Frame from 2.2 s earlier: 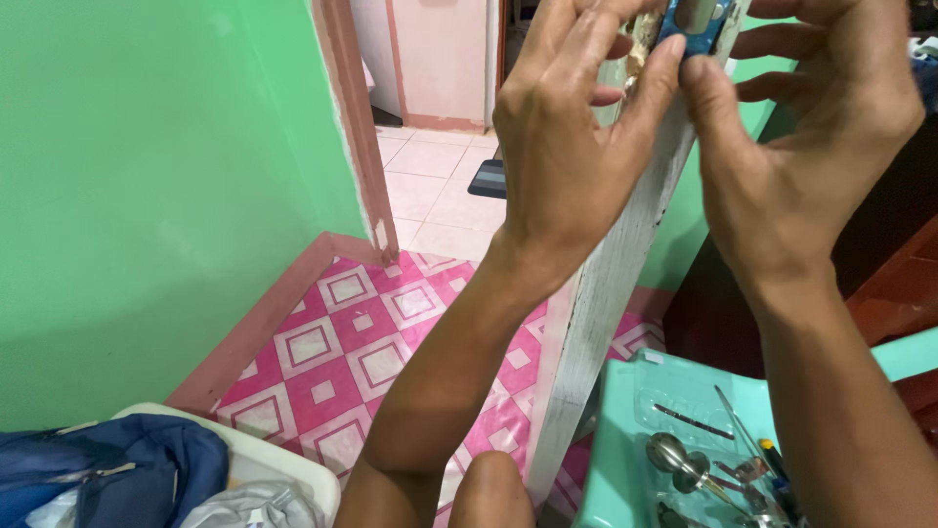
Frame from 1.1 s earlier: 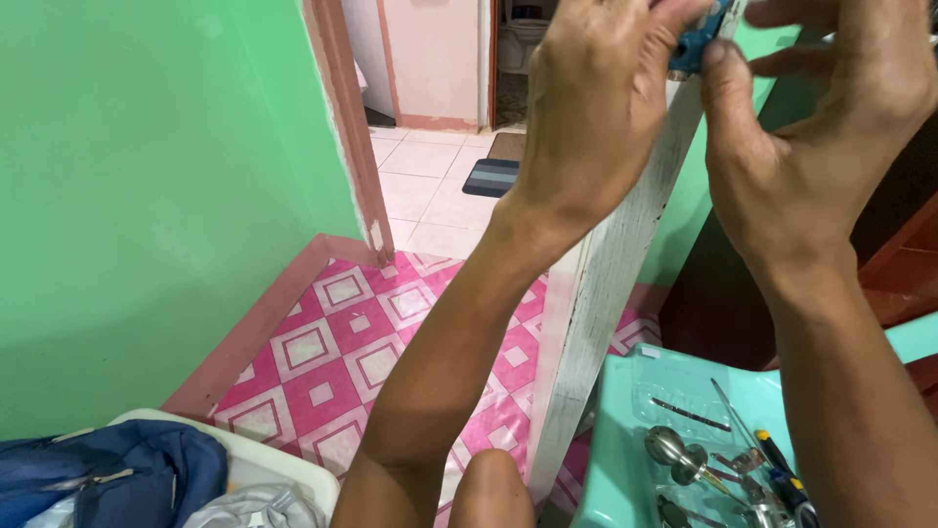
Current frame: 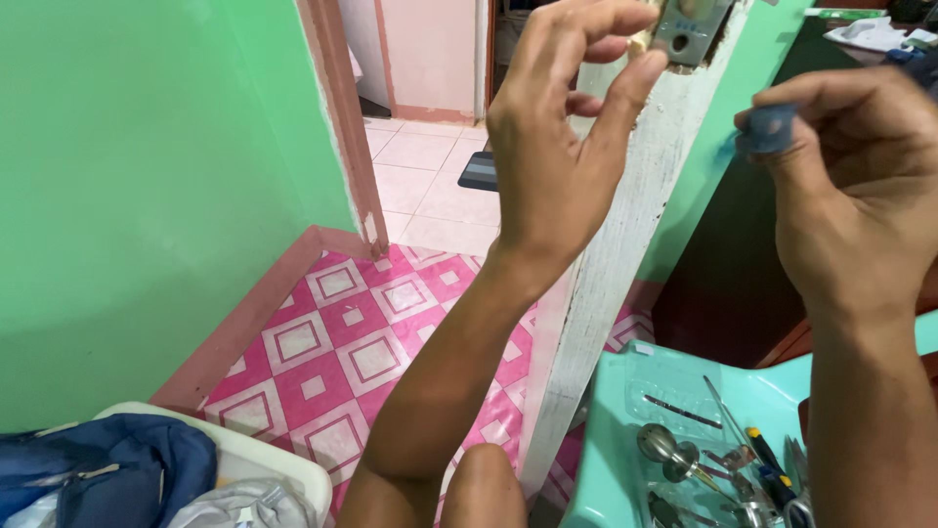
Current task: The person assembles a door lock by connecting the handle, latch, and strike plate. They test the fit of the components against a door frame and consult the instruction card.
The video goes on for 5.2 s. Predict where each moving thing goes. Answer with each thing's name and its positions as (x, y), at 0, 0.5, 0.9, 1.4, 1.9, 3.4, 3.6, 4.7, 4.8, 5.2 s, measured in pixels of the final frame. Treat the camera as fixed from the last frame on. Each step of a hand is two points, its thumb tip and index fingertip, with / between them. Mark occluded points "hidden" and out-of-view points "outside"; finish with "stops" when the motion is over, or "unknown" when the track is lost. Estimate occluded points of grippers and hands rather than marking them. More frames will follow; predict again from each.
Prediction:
brass door latch with steel faceplate: (689, 22) (726, 13) (708, 19) (708, 20) (707, 25) hidden hidden hidden hidden hidden
blue protective film: (767, 129) (808, 1) hidden hidden hidden outside stops
small clear plastic hardware bag: (665, 509) (665, 509) (665, 509) (665, 509) (665, 509) (665, 509) (665, 509) (665, 509) (665, 509) (742, 516)
left hand: (651, 60)/(645, 41) (688, 38)/(682, 14) (687, 28)/(675, 15) (684, 24)/outside (691, 34)/(654, 43) unknown
right hand: (770, 109)/(767, 106) (758, 37)/outside (740, 34)/outside (739, 27)/(763, 7) (732, 42)/(755, 17) unknown

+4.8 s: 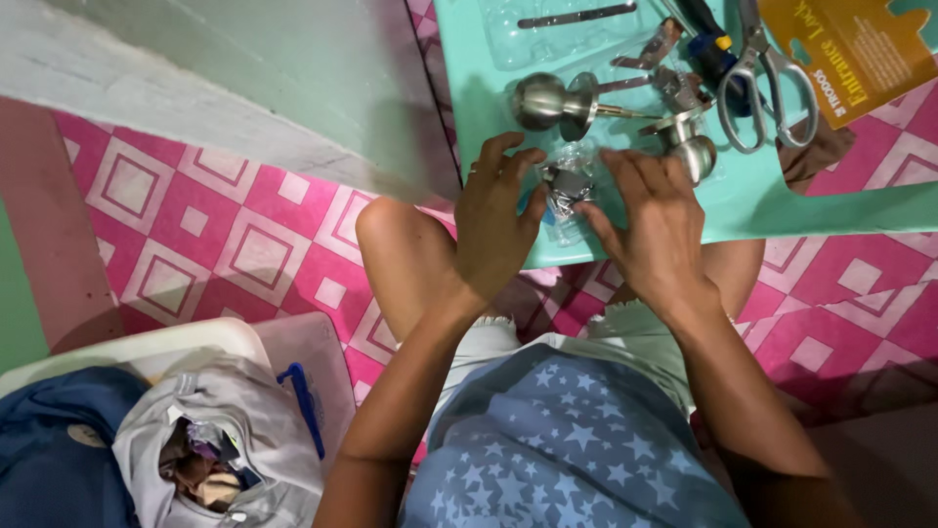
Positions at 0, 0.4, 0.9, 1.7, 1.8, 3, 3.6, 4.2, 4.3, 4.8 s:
silver strike plate: hidden hidden hidden hidden hidden (609, 169) (532, 132) hidden hidden hidden
small clear plastic hardware bag: (567, 186) (573, 187) (617, 162) (607, 167) (612, 163) hidden hidden (572, 156) stops
left hand: (539, 187)/(539, 153) (551, 203)/(551, 163) (599, 160)/(604, 133) (615, 136)/(611, 122) (603, 140)/(600, 126) (564, 164)/(569, 135) (493, 157)/(483, 114) unknown
right hand: (589, 209)/(604, 157) (589, 195)/(599, 161) (630, 166)/(669, 123) (632, 135)/(644, 130) (646, 134)/(655, 135) (617, 179)/(604, 170) (560, 147)/(562, 118) unknown

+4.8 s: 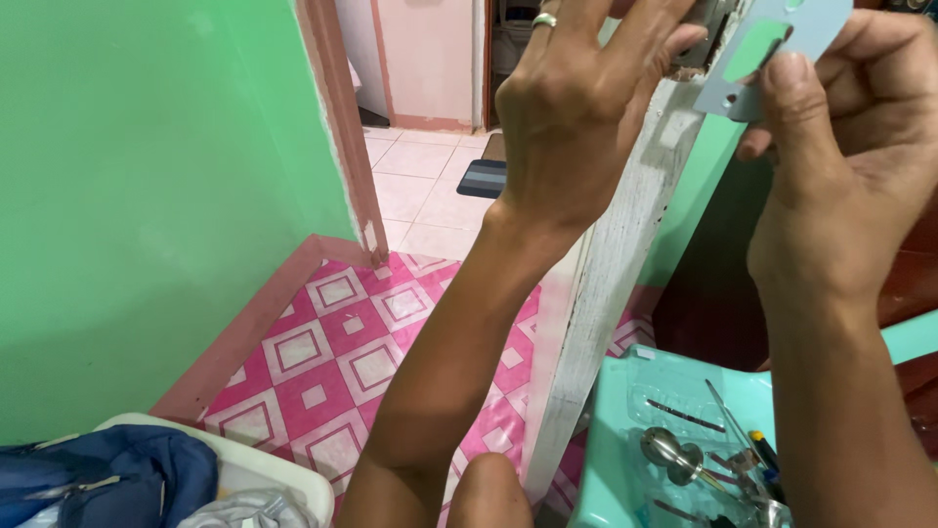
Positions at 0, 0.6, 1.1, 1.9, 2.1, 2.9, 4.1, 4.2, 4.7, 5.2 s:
brass door latch with steel faceplate: (701, 35) (691, 48) (681, 179) outside outside (697, 510) stops
silver strike plate: (772, 51) (782, 52) (844, 120) (820, 503) (805, 500) (743, 244) outside outside outside outside
left hand: (688, 40)/outside (676, 59)/outside (661, 253)/(636, 187) outside outside (705, 256)/(679, 214) outside outside outside outside
right hand: (785, 75)/(799, 74) (821, 71)/(818, 86) (834, 151)/(847, 148) (808, 512)/(854, 496) (799, 499)/(822, 476) (762, 281)/(763, 259) (782, 15)/outside (779, 18)/outside (745, 1)/outside outside

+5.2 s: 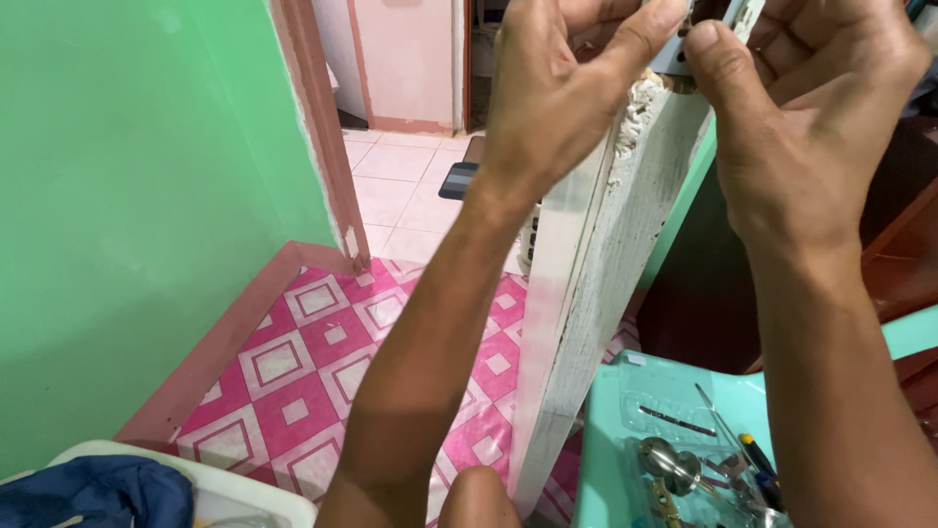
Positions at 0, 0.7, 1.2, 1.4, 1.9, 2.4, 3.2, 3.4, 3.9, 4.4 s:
brass door latch with steel faceplate: (665, 503) (665, 503) (665, 503) (665, 503) (665, 503) (665, 503) (665, 503) (665, 503) outside (737, 441)
silver strike plate: (689, 32) (711, 35) (721, 14) (724, 12) (706, 34) (699, 61) (702, 513) hidden hidden hidden
left hand: (671, 5)/(675, 1) outside/(677, 27) (684, 14)/outside (694, 18)/outside outside/(668, 4) outside/(656, 60) (663, 523)/(669, 492) outside/(650, 522) outside outside/(687, 475)
right hand: (713, 54)/(731, 24) outside/(748, 39) (726, 45)/outside (717, 33)/outside (748, 18)/(737, 22) outside/(742, 69) outside/(740, 504) outside outside (735, 514)/(738, 503)

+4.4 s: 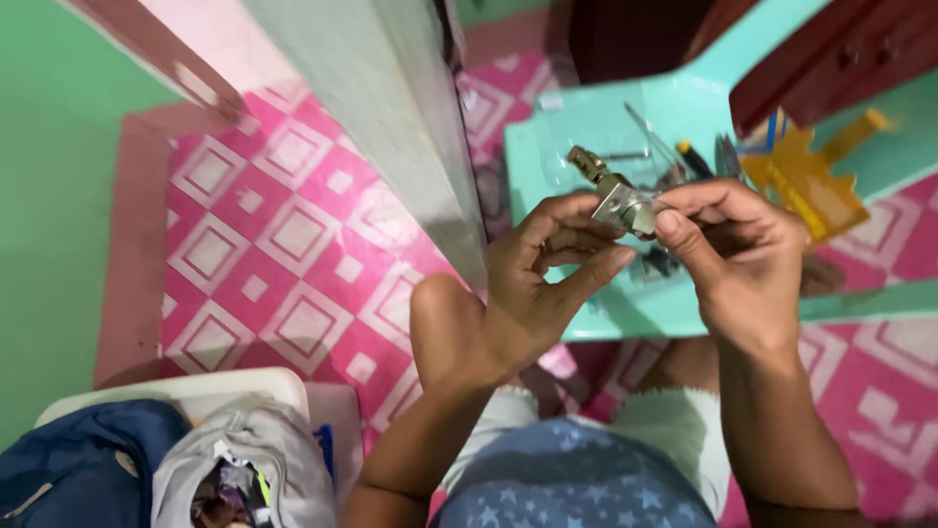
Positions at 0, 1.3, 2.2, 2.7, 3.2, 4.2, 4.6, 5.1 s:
brass door latch with steel faceplate: (613, 194) (656, 33) (594, 209) (599, 211) (611, 205) (602, 206) (601, 212) (579, 191)
left hand: (625, 260)/(604, 203) (551, 118)/(561, 77) (541, 266)/(553, 238) (574, 271)/(576, 239) (611, 282)/(602, 231) (592, 278)/(580, 221) (576, 262)/(576, 226) (568, 251)/(551, 216)
right hand: (664, 217)/(666, 203) (713, 46)/(717, 11) (625, 235)/(625, 189) (638, 217)/(634, 190) (611, 265)/(617, 234) (657, 222)/(650, 199) (657, 231)/(650, 212) (636, 215)/(648, 169)

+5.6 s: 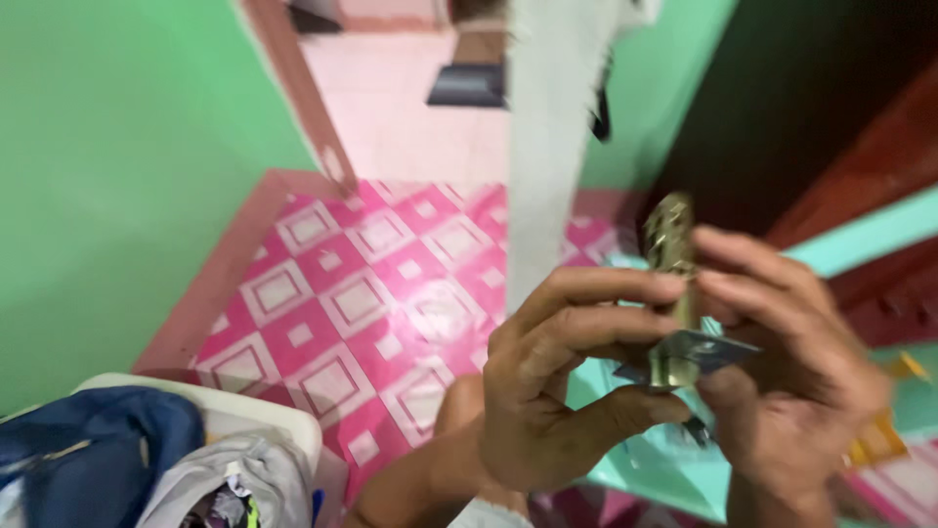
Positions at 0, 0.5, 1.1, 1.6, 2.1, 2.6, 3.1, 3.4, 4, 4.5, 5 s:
brass door latch with steel faceplate: (674, 301) outside outside outside outside outside outside outside outside outside hidden
white wooden door: (554, 147) (554, 147) (546, 158) (537, 169) (551, 153) (548, 156) (524, 144) (524, 160) (482, 177) stops
left hand: (681, 404)/(657, 328) outside outside outside outside outside outside outside outside outside outside
right hand: (693, 363)/(713, 274) outside outside outside outside outside outside outside outside outside outside

